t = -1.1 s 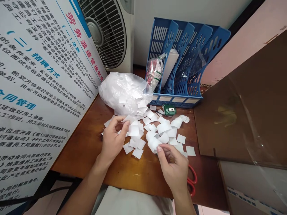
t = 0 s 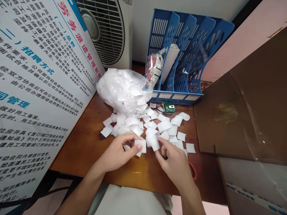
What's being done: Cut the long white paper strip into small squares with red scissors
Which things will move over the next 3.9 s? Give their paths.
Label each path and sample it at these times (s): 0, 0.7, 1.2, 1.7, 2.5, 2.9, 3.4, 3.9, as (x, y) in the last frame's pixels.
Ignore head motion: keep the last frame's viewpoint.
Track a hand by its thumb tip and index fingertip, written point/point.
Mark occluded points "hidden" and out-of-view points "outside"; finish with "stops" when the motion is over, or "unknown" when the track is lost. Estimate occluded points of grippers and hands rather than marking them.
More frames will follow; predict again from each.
long white paper strip: (164, 128) (165, 130) (177, 127) (170, 117) (165, 128) (161, 133) (163, 131) (169, 138)
small white paper square: (140, 146) (152, 147) (145, 154) (143, 148) (153, 155) (150, 166) (153, 152) (151, 157)
left hand: (143, 145)/(142, 149) (154, 147)/(154, 152) (147, 154)/(146, 160) (145, 147)/(141, 154) (154, 155)/(155, 158) (152, 164)/(152, 168) (153, 150)/(154, 156) (151, 157)/(155, 161)
right hand: (160, 150)/(158, 141) (161, 159)/(160, 152) (186, 141)/(190, 136) (173, 126)/(173, 127) (168, 145)/(166, 135) (169, 154)/(166, 146) (159, 170)/(160, 160) (208, 164)/(177, 139)

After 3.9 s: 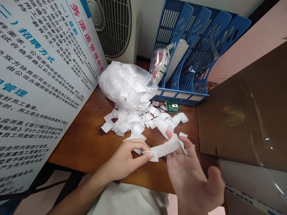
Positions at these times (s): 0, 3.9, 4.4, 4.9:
long white paper strip: (173, 137) (218, 98) (215, 101) (197, 128)
small white paper square: (152, 155) (104, 140) (108, 142) (123, 146)
left hand: (153, 155)/(156, 159) (105, 138)/(104, 142) (111, 139)/(109, 145) (125, 142)/(119, 151)

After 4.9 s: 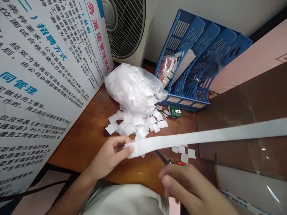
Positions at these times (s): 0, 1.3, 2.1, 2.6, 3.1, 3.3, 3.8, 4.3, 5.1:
long white paper strip: (206, 136) (240, 142) (238, 151) (233, 153) (234, 157) (234, 156) (232, 152) (234, 145) (213, 131)
red-handled scissors: (173, 163) (173, 163) (173, 163) (173, 163) (173, 163) (173, 163) (173, 163) (178, 171) (175, 180)
small white paper square: (132, 150) (156, 157) (160, 154) (161, 156) (161, 158) (161, 158) (157, 161) (154, 155) (151, 146)
left hand: (135, 146)/(128, 155) (159, 158)/(157, 163) (165, 157)/(163, 155) (163, 162)/(164, 151) (166, 161)/(169, 155) (165, 160)/(166, 157) (164, 160)/(165, 156) (158, 152)/(158, 152) (153, 144)/(153, 139)
right hand: (168, 183)/(164, 173) (160, 160)/(158, 151) (164, 156)/(160, 155) (162, 160)/(158, 155) (161, 157)/(159, 157) (161, 157)/(159, 157) (159, 158)/(156, 160) (186, 180)/(181, 169) unknown

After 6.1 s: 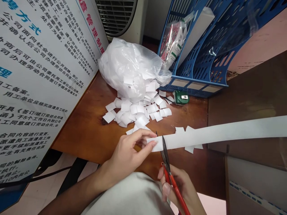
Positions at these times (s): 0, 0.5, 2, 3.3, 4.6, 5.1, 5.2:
long white paper strip: (215, 134) (214, 134) (214, 132) (215, 137) outside outside outside
red-handled scissors: (168, 172) (168, 171) (167, 171) (165, 171) (178, 161) stops
small white paper square: (154, 144) (154, 144) (154, 144) (153, 143) (137, 121) hidden hidden
left hand: (155, 143)/(156, 138) (155, 142)/(156, 138) (155, 142)/(156, 138) (154, 142)/(155, 137) (142, 126)/(140, 127) (138, 119)/(136, 117) (138, 118)/(135, 116)
right hand: (162, 181)/(160, 180) (162, 179)/(159, 182) (162, 181)/(159, 183) (156, 179)/(157, 187) (213, 156)/(223, 147) unknown

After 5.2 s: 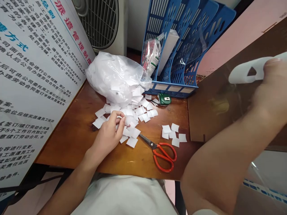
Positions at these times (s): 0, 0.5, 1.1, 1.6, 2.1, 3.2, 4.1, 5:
long white paper strip: (230, 88) (217, 95) (176, 122) (187, 122) (197, 123) (195, 121) (180, 142) (183, 148)
red-handled scissors: (158, 150) (158, 150) (158, 150) (158, 150) (158, 150) (158, 150) (156, 149) (167, 155)
left hand: (126, 120)/(124, 119) (125, 118)/(125, 119) (153, 139)/(148, 115) (144, 136)/(143, 145) (159, 164)/(158, 156) (151, 153)/(148, 153) (141, 128)/(141, 130) (141, 130)/(142, 123)

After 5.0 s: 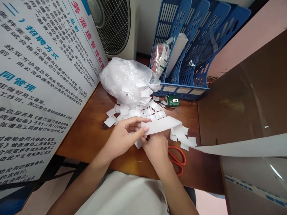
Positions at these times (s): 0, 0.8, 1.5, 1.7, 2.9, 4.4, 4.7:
long white paper strip: (193, 147) (187, 133) (201, 149) (203, 153) (197, 153) (207, 153) (208, 155)
small white paper square: hidden (154, 138) (159, 142) (155, 137) (153, 134) (151, 138) (152, 140)
left hand: (149, 128)/(150, 122) (143, 124)/(141, 122) (153, 130)/(154, 129) (153, 134)/(157, 130) (150, 132)/(157, 130) (149, 138)/(153, 135) (153, 139)/(156, 141)
right hand: (143, 133)/(144, 130) (153, 135)/(148, 133) (162, 144)/(162, 142) (159, 144)/(154, 142) (158, 142)/(153, 140) (159, 136)/(158, 139) (162, 138)/(160, 137)

